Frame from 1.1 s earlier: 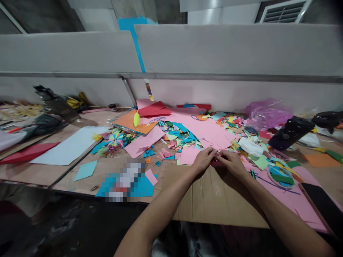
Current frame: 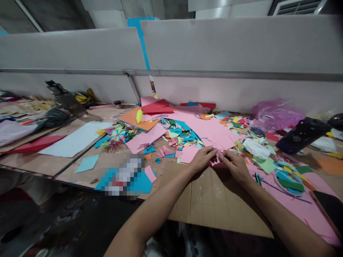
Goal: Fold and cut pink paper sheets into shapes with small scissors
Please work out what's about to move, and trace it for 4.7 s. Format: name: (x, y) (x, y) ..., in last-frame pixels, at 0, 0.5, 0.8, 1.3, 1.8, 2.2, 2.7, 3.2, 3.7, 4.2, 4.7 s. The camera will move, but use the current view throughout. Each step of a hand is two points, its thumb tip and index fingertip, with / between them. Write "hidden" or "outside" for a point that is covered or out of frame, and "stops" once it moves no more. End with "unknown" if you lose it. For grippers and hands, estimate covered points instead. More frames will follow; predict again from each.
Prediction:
pink paper sheet: (205, 157) (205, 157) (205, 157) (205, 157) (205, 157) (205, 157) (205, 157) (205, 157) (205, 157) (205, 157) (215, 154)
small folded pink paper piece: (218, 155) (219, 156) (219, 155) (218, 152) (216, 152) (217, 152) (200, 140) hidden hidden hidden hidden
left hand: (220, 150)/(217, 157) (220, 157)/(221, 151) (222, 157)/(221, 153) (220, 153)/(219, 151) (220, 153)/(217, 151) (221, 155)/(219, 158) (200, 138)/(199, 143) (179, 138)/(179, 133) (196, 156)/(192, 147) (195, 155)/(193, 149) (206, 134)/(204, 131)
right hand: (220, 156)/(221, 161) (222, 153)/(223, 161) (221, 154)/(222, 161) (220, 156)/(219, 153) (219, 157)/(219, 152) (222, 154)/(221, 158) (218, 159)/(219, 153) (216, 161)/(218, 153) (221, 155)/(219, 151) (219, 157)/(220, 151) (221, 147)/(228, 152)

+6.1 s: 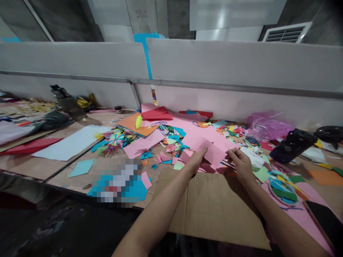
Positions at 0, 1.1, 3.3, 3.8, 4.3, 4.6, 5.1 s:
small metal scissors: (227, 161) (219, 163) hidden (223, 162) (218, 158) (219, 158) (221, 160)
pink paper sheet: (210, 151) (207, 145) hidden (206, 147) (204, 139) (204, 138) (207, 139)
left hand: (209, 146)/(211, 148) (218, 154)/(221, 159) unknown
right hand: (228, 151)/(227, 154) (221, 155)/(224, 159) unknown

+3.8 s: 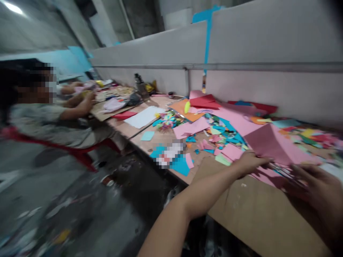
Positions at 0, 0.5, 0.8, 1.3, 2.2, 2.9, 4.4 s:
small metal scissors: (284, 172) (277, 165) (279, 165) (282, 168) hidden hidden hidden
pink paper sheet: (272, 146) (259, 138) (258, 136) (263, 138) (286, 157) (289, 170) (297, 158)
left hand: (272, 159)/(269, 166) (269, 149)/(267, 161) (267, 148)/(265, 159) (270, 150)/(267, 162) (280, 159)/(270, 166) (277, 164)/(266, 168) (267, 147)/(266, 152)
right hand: (285, 162)/(287, 167) (285, 164)/(285, 168) (291, 163)/(289, 167) (290, 163)/(288, 167) (286, 165)/(284, 160) (288, 167)/(287, 164) (302, 161)/(302, 163)

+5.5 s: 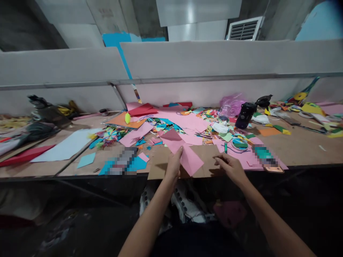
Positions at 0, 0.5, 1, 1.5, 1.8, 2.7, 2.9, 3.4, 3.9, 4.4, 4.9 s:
small metal scissors: (217, 158) (201, 134) (205, 128) (203, 127) (201, 129) stops
pink paper sheet: (183, 152) (186, 134) (187, 128) (183, 128) (182, 127) (182, 127) (183, 127) (184, 127) (184, 127) stops
left hand: (182, 146)/(181, 146) (186, 132)/(184, 133) (188, 126)/(186, 126) (185, 126)/(184, 125) (184, 125)/(183, 126) (184, 125)/(184, 125) (184, 125)/(185, 126) (186, 125)/(186, 126) (187, 126)/(187, 126) (189, 127)/(188, 127) (190, 127)/(189, 125)
right hand: (213, 159)/(210, 160) (207, 137)/(204, 136) (208, 131)/(208, 132) (204, 130)/(204, 128) (202, 130)/(201, 132) stops

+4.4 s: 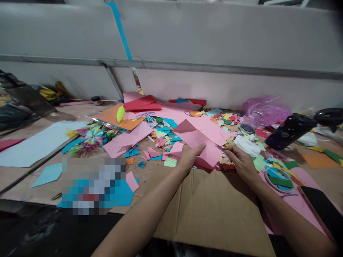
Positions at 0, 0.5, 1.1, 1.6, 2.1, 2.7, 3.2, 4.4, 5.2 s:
pink paper sheet: (199, 142) (201, 143) (201, 144) (202, 145) (204, 146) (206, 147) (207, 148) (210, 151) (213, 154)
left hand: (206, 144)/(202, 140) (208, 145)/(204, 138) (208, 146)/(205, 140) (210, 146)/(205, 140) (211, 148)/(208, 141) (214, 150)/(211, 144) (215, 151)/(213, 145) (213, 148)/(210, 146) (214, 149)/(212, 148)

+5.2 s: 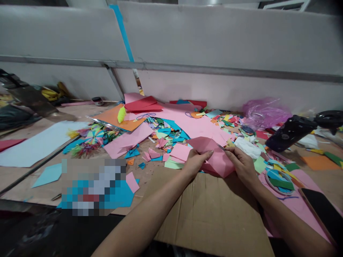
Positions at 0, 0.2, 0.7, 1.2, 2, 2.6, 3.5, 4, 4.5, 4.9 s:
pink paper sheet: (213, 155) (213, 155) (215, 155) (217, 156) (218, 158) (218, 157) (220, 160) (221, 161) (215, 158) (217, 161)
left hand: (214, 151)/(213, 150) (215, 151)/(214, 148) (212, 150)/(211, 150) (215, 152)/(213, 147) (217, 154)/(214, 152) (215, 151)/(212, 157) (218, 155)/(217, 154) (219, 155)/(217, 154) (214, 151)/(215, 152) (219, 155)/(218, 158)
right hand: (226, 152)/(223, 152) (227, 151)/(223, 151) (227, 150)/(223, 150) (226, 151)/(222, 153) (225, 152)/(222, 152) (226, 151)/(223, 151) (225, 152)/(223, 153) (226, 151)/(224, 152) (228, 148)/(225, 145) (218, 141)/(221, 146)

